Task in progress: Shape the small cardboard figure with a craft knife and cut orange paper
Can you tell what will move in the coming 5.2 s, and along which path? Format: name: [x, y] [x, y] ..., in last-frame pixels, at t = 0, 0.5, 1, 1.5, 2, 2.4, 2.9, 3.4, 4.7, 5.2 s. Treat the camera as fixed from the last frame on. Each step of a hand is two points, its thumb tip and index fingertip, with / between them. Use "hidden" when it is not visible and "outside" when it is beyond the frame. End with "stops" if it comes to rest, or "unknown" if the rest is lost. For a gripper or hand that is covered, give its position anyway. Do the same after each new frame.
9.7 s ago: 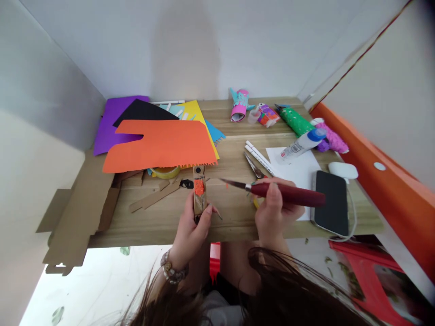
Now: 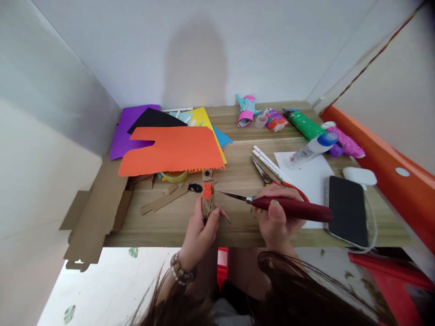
craft knife with dark red handle: [275, 204] [265, 207] [260, 206] [259, 206] [261, 206] [269, 204] [257, 207] [266, 204] [263, 208] [260, 206]
left hand: [219, 206]/[217, 208] [220, 205]/[214, 198] stops
right hand: [268, 201]/[265, 198] [252, 205]/[254, 201] [246, 205]/[249, 201] [244, 207]/[246, 201] [248, 203]/[249, 202] [262, 200]/[261, 198] [243, 207]/[244, 203] [257, 199]/[257, 198] [249, 204]/[250, 201] [246, 202]/[248, 200]

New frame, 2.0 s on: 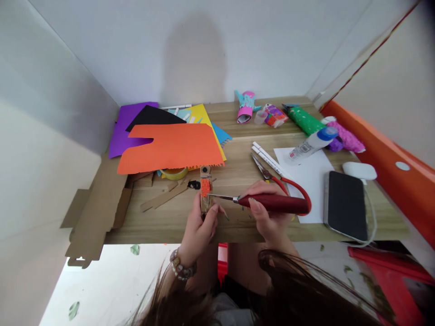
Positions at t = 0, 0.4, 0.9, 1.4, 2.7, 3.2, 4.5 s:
craft knife with dark red handle: [260, 201] [268, 199] [256, 202] [265, 199] [262, 203] [259, 201] [326, 204]
small cardboard figure with orange patch: [205, 190] [205, 190] [206, 190] [206, 190] [206, 190] [207, 190] [231, 187]
left hand: [219, 201]/[213, 195] [220, 202]/[214, 197] [220, 202]/[214, 196] [220, 202]/[213, 193] [219, 202]/[214, 197] [221, 203]/[214, 195] [238, 195]/[230, 195]
right hand: [247, 198]/[248, 197] [261, 195]/[260, 193] [242, 202]/[243, 199] [256, 194]/[256, 193] [248, 199]/[249, 197] [246, 198]/[247, 196] [323, 207]/[318, 196]

